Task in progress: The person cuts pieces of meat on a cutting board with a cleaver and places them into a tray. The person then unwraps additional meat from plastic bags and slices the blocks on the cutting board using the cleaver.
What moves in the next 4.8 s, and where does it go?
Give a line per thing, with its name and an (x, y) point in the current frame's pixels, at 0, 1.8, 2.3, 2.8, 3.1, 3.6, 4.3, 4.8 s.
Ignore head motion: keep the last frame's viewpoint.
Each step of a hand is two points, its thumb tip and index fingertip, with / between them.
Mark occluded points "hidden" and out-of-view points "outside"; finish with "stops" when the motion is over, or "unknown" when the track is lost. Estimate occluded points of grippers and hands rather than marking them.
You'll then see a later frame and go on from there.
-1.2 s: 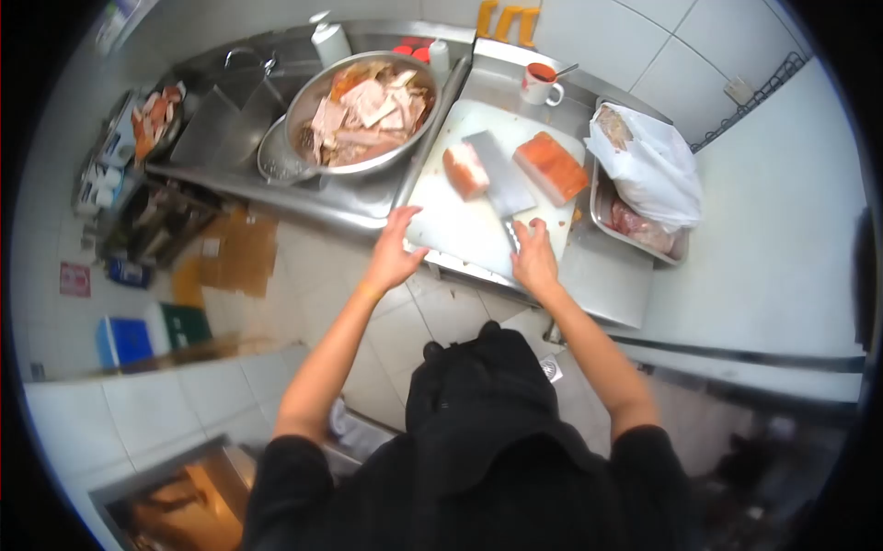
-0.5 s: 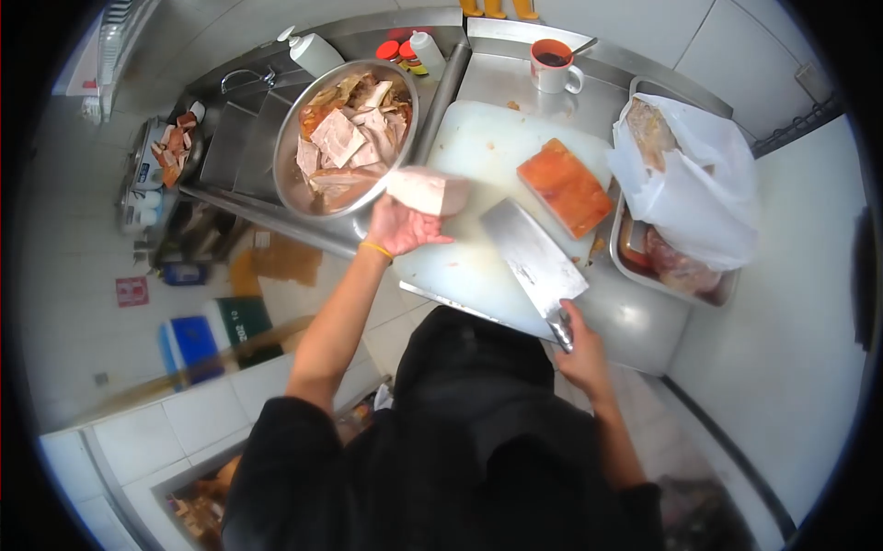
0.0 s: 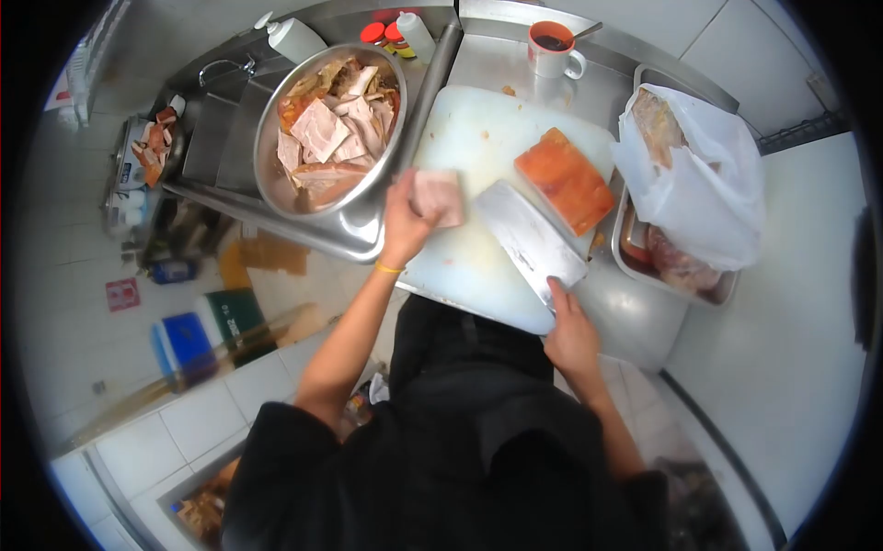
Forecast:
steel cleaver: (533, 245) hidden hidden (187, 133) (180, 133) (167, 140) (158, 152) (157, 154)
small pale pork block: (436, 198) hidden (114, 184) (132, 134) (142, 130) (147, 135) (160, 127) (157, 124)

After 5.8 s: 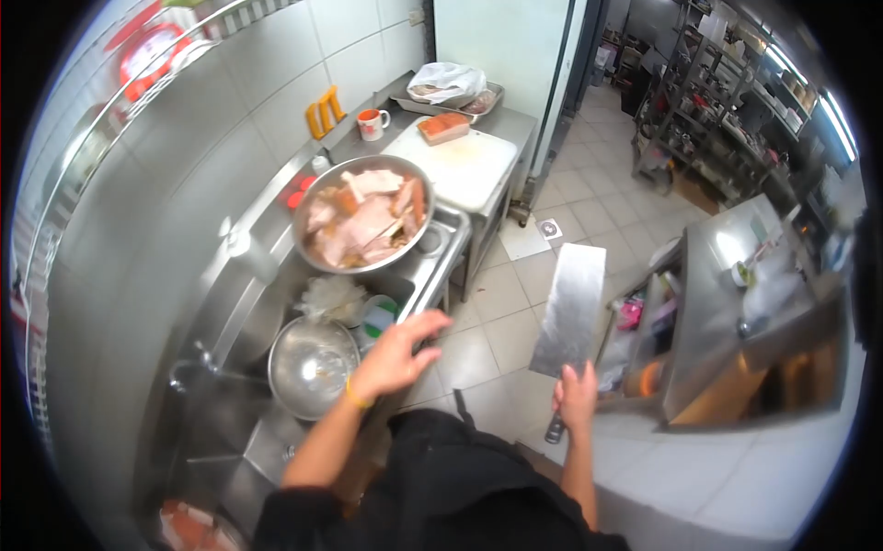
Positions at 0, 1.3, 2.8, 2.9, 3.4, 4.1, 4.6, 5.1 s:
steel cleaver: (570, 317) (527, 127) (474, 141) (470, 140) (461, 143) (469, 146) (469, 155) (474, 142)
orange-skinned pork block: (444, 128) (479, 130) (460, 145) (458, 148) (464, 154) (471, 158) (471, 158) (476, 166)
left hand: (438, 350)/(447, 319) (479, 162)/(451, 147) (454, 160)/(440, 156) (454, 160)/(440, 156) (456, 159)/(440, 154) (438, 131)/(438, 124) (443, 138)/(441, 132) (466, 153)/(474, 135)
right hand: (562, 364)/(563, 355) (556, 134)/(552, 135) (506, 131)/(501, 127) (500, 129)/(495, 124) (487, 133)/(482, 128) (497, 152)/(493, 146) (500, 163)/(492, 157) (498, 139)/(495, 134)

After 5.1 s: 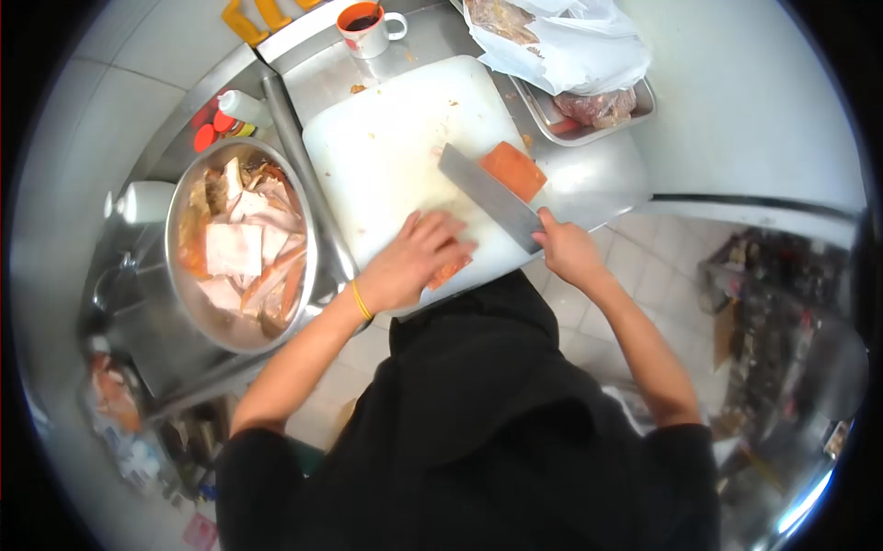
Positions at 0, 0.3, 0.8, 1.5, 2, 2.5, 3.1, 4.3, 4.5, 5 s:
steel cleaver: (494, 201) (498, 200) (517, 211) (479, 209) (464, 208) (484, 234) (487, 178) (482, 215) (465, 204) (478, 207)
orange-skinned pork block: (444, 264) (419, 239) (449, 222) (458, 226) (448, 231) (459, 230) (449, 226) (449, 230) (449, 230) (447, 222)
left hand: (426, 257)/(472, 234) (427, 288)/(477, 259) (451, 204)/(437, 189) (448, 195)/(445, 186) (456, 192)/(453, 182) (453, 189)/(447, 188) (447, 195)/(445, 191) (449, 195)/(450, 186) (449, 194)/(451, 185) (444, 194)/(443, 189)
right hand: (534, 234)/(540, 218) (543, 229)/(545, 213) (557, 248)/(559, 233) (541, 282)/(538, 259) (518, 270)/(521, 259) (533, 289)/(534, 277) (534, 254)/(534, 228) (522, 275)/(523, 261) (514, 270)/(514, 257) (515, 264)/(513, 247)

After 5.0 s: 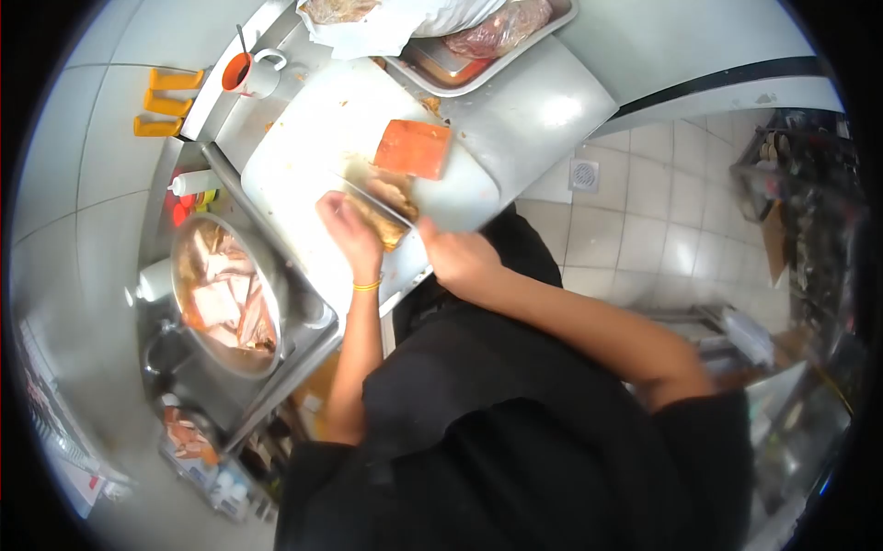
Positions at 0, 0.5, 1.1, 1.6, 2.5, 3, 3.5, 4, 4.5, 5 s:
steel cleaver: (378, 201) (414, 197) (337, 214) (341, 218) (321, 186) (368, 221) (338, 193) (304, 131) (476, 104) (480, 151)
orange-skinned pork block: (375, 219) (382, 203) (339, 247) (357, 233) (364, 235) (363, 232) (362, 233) (368, 258) (359, 264) (359, 264)
bunch of pork trimmings: (390, 186) (390, 186) (390, 186) (390, 186) (390, 186) (390, 186) (390, 186) (390, 186) (393, 178) (211, 306)
left hand: (345, 201)/(345, 196) (401, 221)/(336, 182) (303, 246)/(296, 239) (333, 218)/(326, 207) (338, 212)/(332, 208) (335, 212)/(331, 210) (336, 211)/(331, 209) (341, 241)/(331, 229) (415, 179)/(379, 166) (212, 291)/(181, 283)
right hand: (437, 245)/(434, 226) (448, 221)/(439, 195) (393, 238)/(380, 210) (393, 259)/(376, 231) (378, 211)/(366, 192) (423, 263)/(415, 234) (393, 235)/(385, 212) (370, 152)/(359, 127) (527, 158)/(521, 140) (526, 194)/(517, 170)

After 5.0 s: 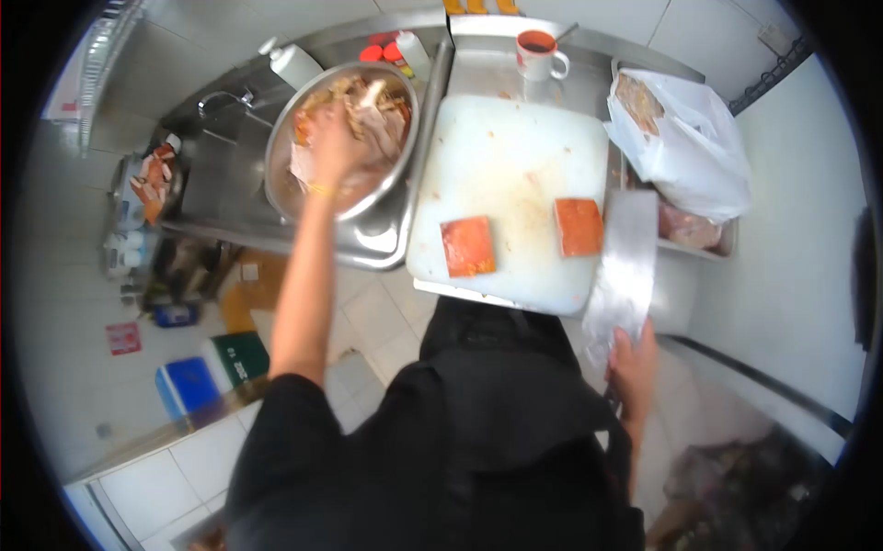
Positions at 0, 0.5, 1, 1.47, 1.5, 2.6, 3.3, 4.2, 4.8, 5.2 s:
steel cleaver: (622, 280) (557, 251) (547, 244) (563, 348) (566, 351) (581, 241) (522, 245) (533, 203) (540, 217) (566, 247)
orange-skinned pork block: (469, 247) (482, 245) (439, 185) (458, 110) stops
orange-skinned pork block: (578, 227) (578, 227) (578, 227) (578, 227) (578, 227) (513, 231) (513, 234) (512, 233) (507, 233) (529, 216)
left hand: (365, 131)/(354, 96) (481, 255)/(485, 211) (446, 187)/(450, 146) (484, 167)/(500, 126) (489, 179)/(511, 139) (489, 264)/(519, 236) (524, 227)/(525, 208) (523, 229)/(530, 209) (518, 224)/(509, 199) (535, 214)/(523, 173)
right hand: (619, 328)/(625, 311) (570, 310)/(577, 303) (550, 304)/(557, 294) (533, 399)/(547, 390) (537, 401)/(550, 393) (589, 305)/(600, 289) (518, 322)/(528, 315) (520, 285)/(530, 273) (533, 276)/(550, 261) (568, 294)/(576, 282)

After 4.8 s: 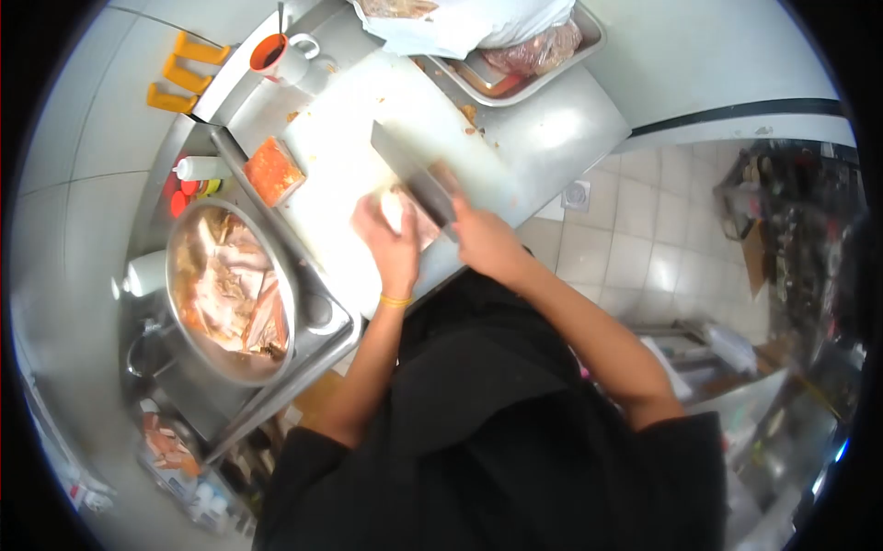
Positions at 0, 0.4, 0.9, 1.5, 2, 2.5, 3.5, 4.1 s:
steel cleaver: (415, 180) (461, 179) (517, 161) (405, 244) (366, 258) (572, 155) (647, 82) (635, 86)
orange-skinned pork block: (407, 218) (406, 188) (300, 141) (299, 142) (299, 142) (299, 142) (299, 142) hidden
thin pork slice: (446, 178) (446, 178) (446, 178) (335, 233) (159, 333) hidden hidden hidden
white plastic bag of meat: (462, 23) (462, 23) (462, 23) (462, 23) (462, 23) outside outside outside
left hand: (405, 206)/(377, 195) (408, 185)/(364, 164) (332, 135)/(287, 121) (370, 248)/(336, 225) (192, 299)/(181, 285) outside outside outside
right hand: (462, 230)/(462, 203) (505, 214)/(500, 196) (567, 204)/(563, 190) (449, 260)/(441, 249) (430, 279)/(425, 258) (607, 225)/(609, 218) (686, 133)/(688, 136) (673, 132)/(676, 133)

